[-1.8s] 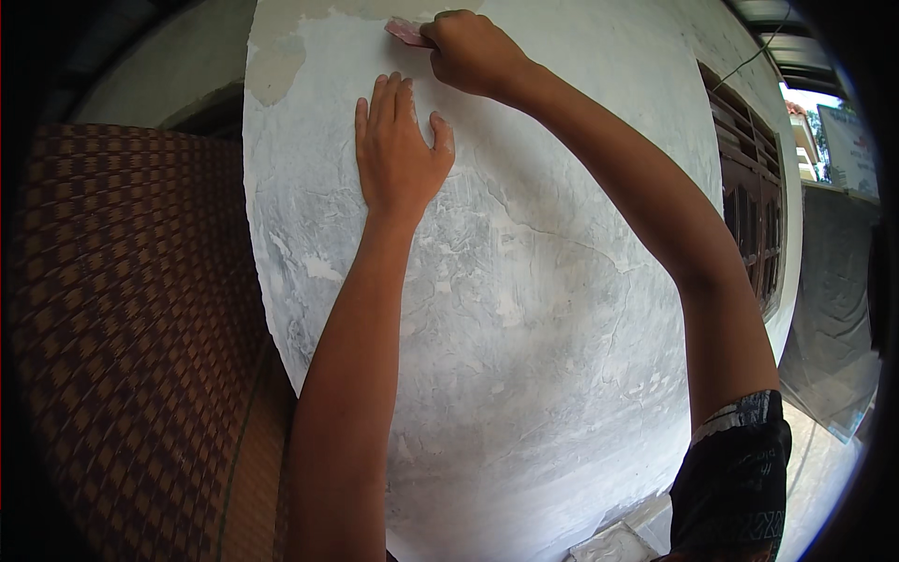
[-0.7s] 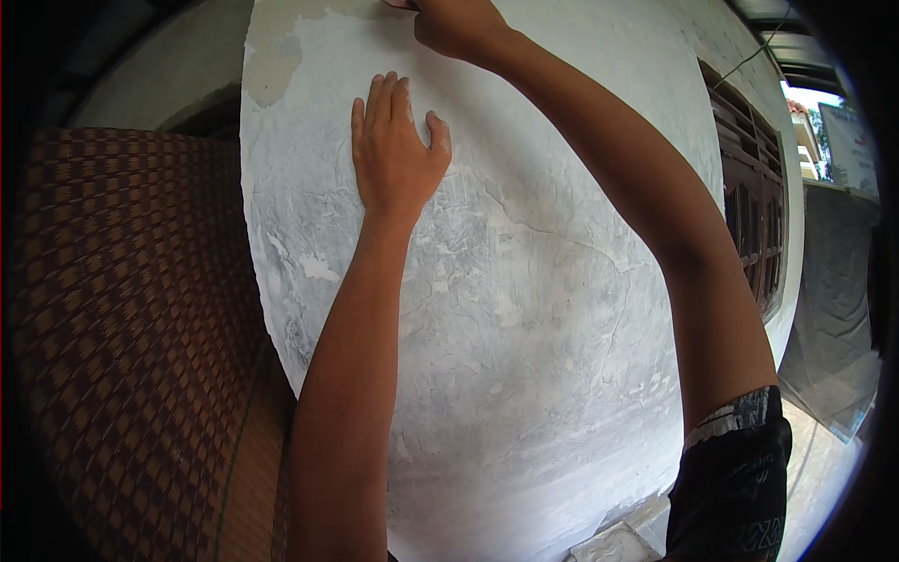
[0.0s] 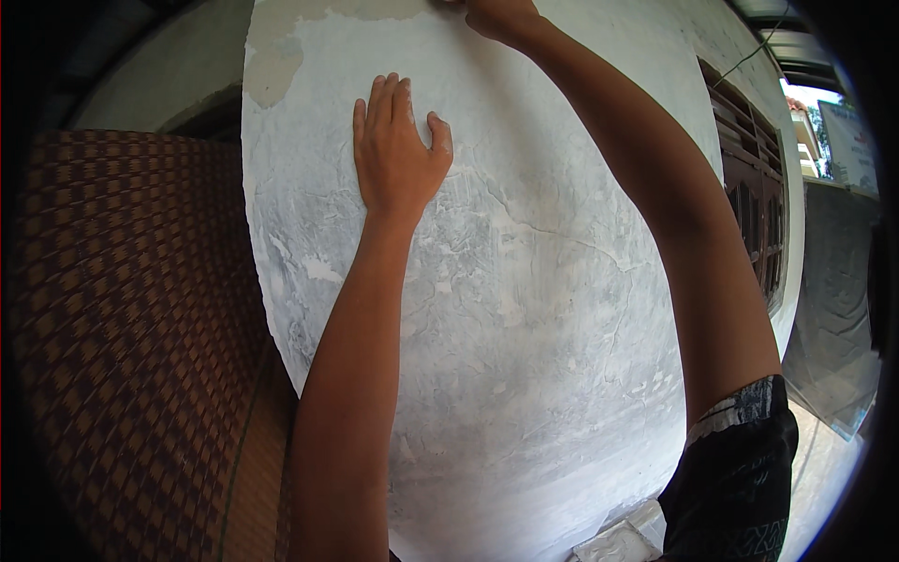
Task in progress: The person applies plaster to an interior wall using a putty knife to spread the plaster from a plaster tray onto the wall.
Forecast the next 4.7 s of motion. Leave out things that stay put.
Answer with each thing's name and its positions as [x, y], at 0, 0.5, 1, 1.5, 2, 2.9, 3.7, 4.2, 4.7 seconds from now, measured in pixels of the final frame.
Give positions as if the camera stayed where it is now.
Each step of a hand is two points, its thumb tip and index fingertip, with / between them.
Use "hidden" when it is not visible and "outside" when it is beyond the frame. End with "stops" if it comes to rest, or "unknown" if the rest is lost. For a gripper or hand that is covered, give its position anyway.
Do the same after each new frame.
pink plastic putty scraper: [452, 1] [459, 4] [437, 10] [399, 33] [445, 30] [428, 16] [421, 2] [452, 7] [437, 6]
right hand: [469, 3]/[468, 3] [482, 10]/[479, 10] [458, 21]/[460, 21] [420, 43]/[418, 42] [472, 47]/[467, 44] [444, 31]/[446, 31] outside/[434, 3] [461, 10]/[467, 9] [455, 17]/[454, 14]

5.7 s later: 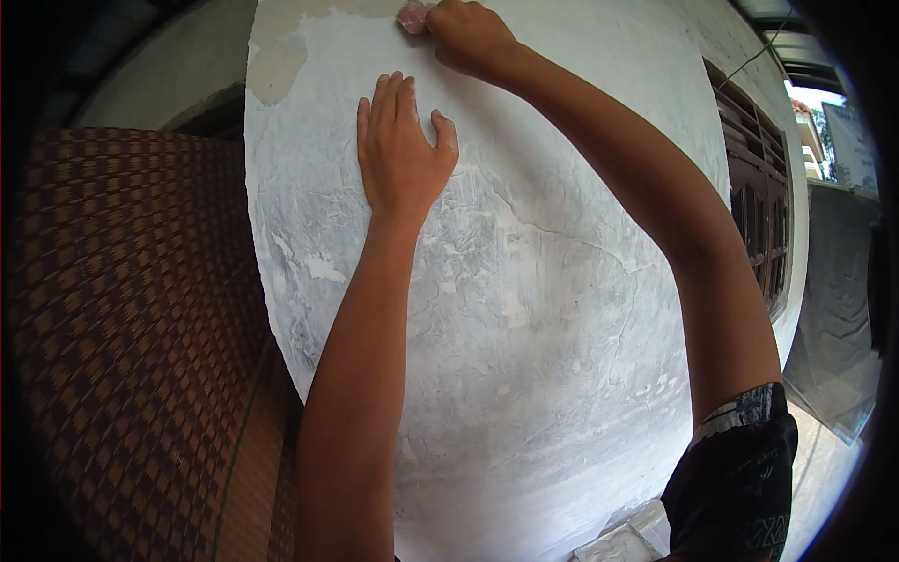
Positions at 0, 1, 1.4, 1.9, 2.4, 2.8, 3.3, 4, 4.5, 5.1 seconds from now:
pink plastic putty scraper: [414, 17] [426, 40] [447, 10] [441, 19] [436, 30] [431, 39] [408, 43] [635, 481] [630, 560] outside
left hand: [431, 116]/[408, 80] [425, 117]/[404, 82] [436, 113]/[413, 78] [435, 113]/[414, 77] [432, 115]/[410, 79] [424, 118]/[403, 82] [421, 130]/[405, 91] [532, 521]/[518, 501] outside outside
right hand: [427, 25]/[432, 27] [450, 46]/[448, 44] [475, 22]/[473, 20] outside outside [471, 61]/[459, 53] [448, 69]/[439, 60] [644, 488]/[636, 496] outside outside

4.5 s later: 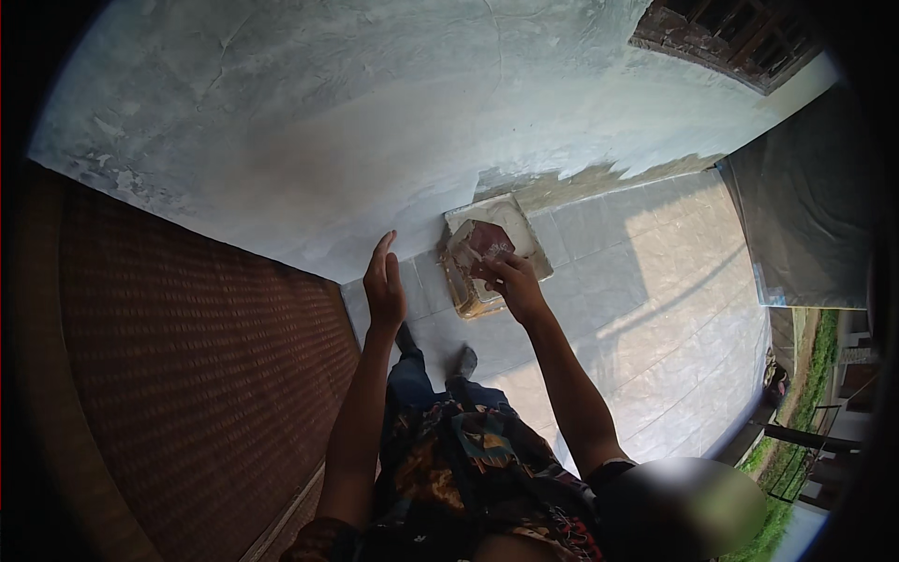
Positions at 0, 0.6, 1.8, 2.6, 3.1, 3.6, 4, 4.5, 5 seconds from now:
pink plastic putty scraper: [480, 249] [479, 271] [483, 283] [475, 285] [468, 266] [478, 266] [469, 267] [497, 270] [489, 209]
left hand: [390, 253]/[390, 232] [423, 246]/[424, 234] [417, 264]/[415, 255] [418, 279]/[415, 270] [426, 280]/[422, 272] [428, 282]/[425, 276] [425, 289]/[420, 283] [421, 280]/[415, 271] [399, 223]/[389, 199]
right hand: [488, 260]/[480, 263] [479, 277]/[475, 277] [474, 288]/[469, 289] [484, 289]/[480, 287] [473, 272]/[473, 269] [482, 274]/[484, 266] [474, 272]/[475, 264] [501, 270]/[495, 265] [502, 217]/[493, 202]

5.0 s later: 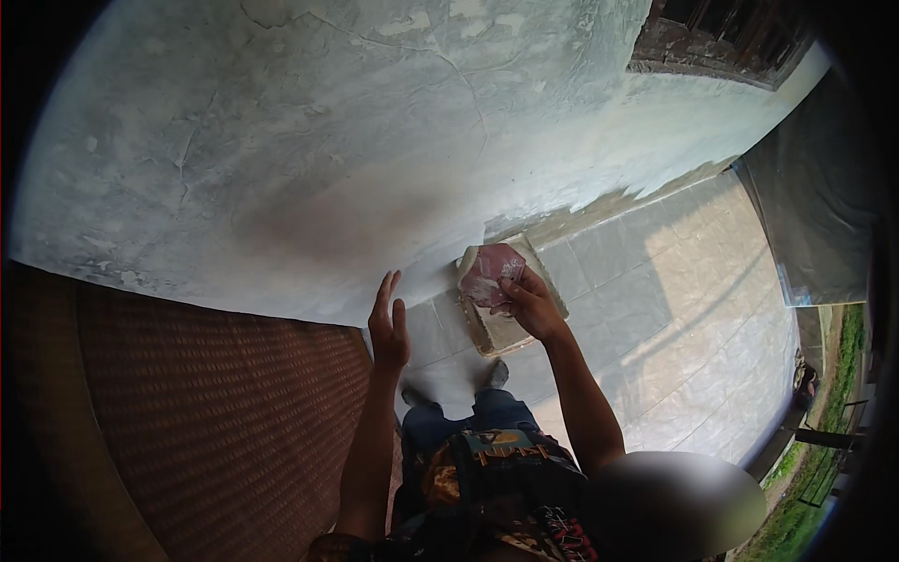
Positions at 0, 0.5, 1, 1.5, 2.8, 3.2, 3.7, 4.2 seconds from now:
pink plastic putty scraper: [490, 274] [404, 260] [263, 252] [164, 206] hidden hidden hidden hidden
left hand: [398, 300]/[388, 273] [281, 315]/[265, 257] [167, 326]/[128, 262] [87, 309]/[54, 246] unknown
right hand: [504, 282]/[494, 264] [418, 272]/[405, 248] [280, 265]/[268, 236] [179, 218]/[166, 193] unknown

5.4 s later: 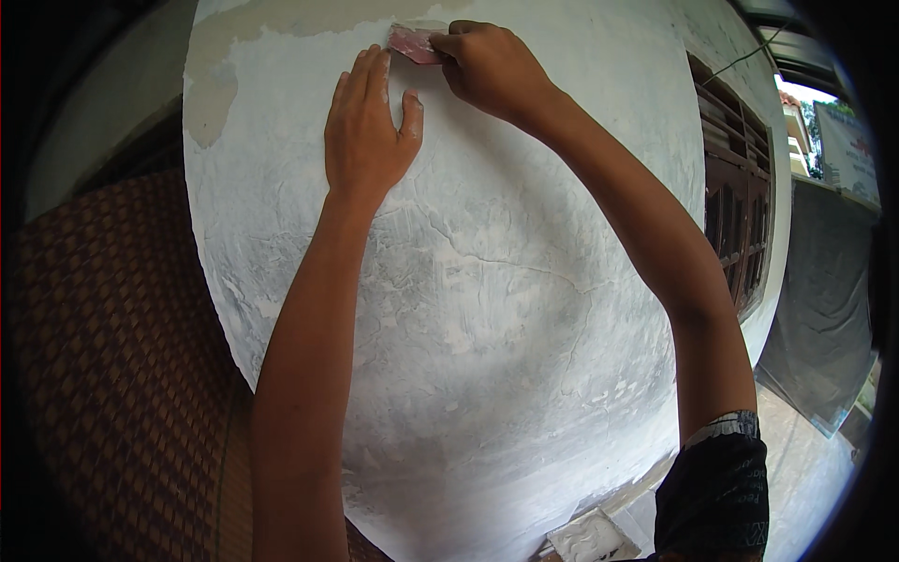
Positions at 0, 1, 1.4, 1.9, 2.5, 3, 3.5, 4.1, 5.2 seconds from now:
pink plastic putty scraper: [419, 42] [435, 23] [415, 35] [415, 37] [446, 30] [438, 35] [427, 25] outside outside
right hand: [452, 49]/[444, 43] [467, 38]/[462, 39] [457, 39]/[455, 41] [459, 44]/[450, 41] [488, 40]/[479, 43] [480, 47]/[466, 44] [478, 41]/[466, 37] [475, 4]/[463, 0] [492, 0]/outside

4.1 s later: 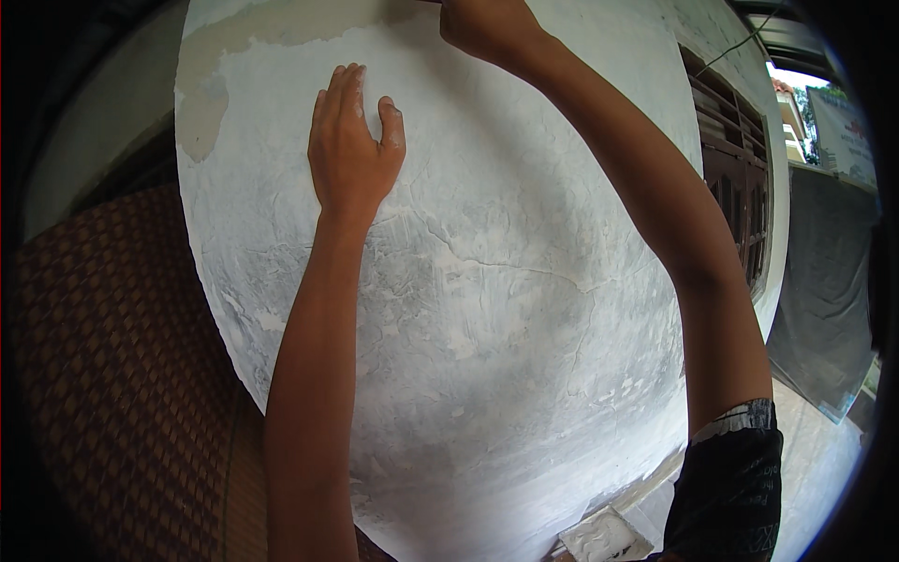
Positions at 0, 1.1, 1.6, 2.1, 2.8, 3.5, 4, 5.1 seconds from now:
pink plastic putty scraper: [430, 1] outside [435, 2] [442, 6] [428, 11] [414, 16] [422, 21] [404, 22]
right hand: [458, 6]/[446, 3] [475, 1]/[469, 0] [467, 14]/[460, 9] [474, 24]/[464, 16] [459, 15]/[441, 5] [441, 27]/[437, 23] [459, 35]/[450, 30] [449, 39]/[434, 32]

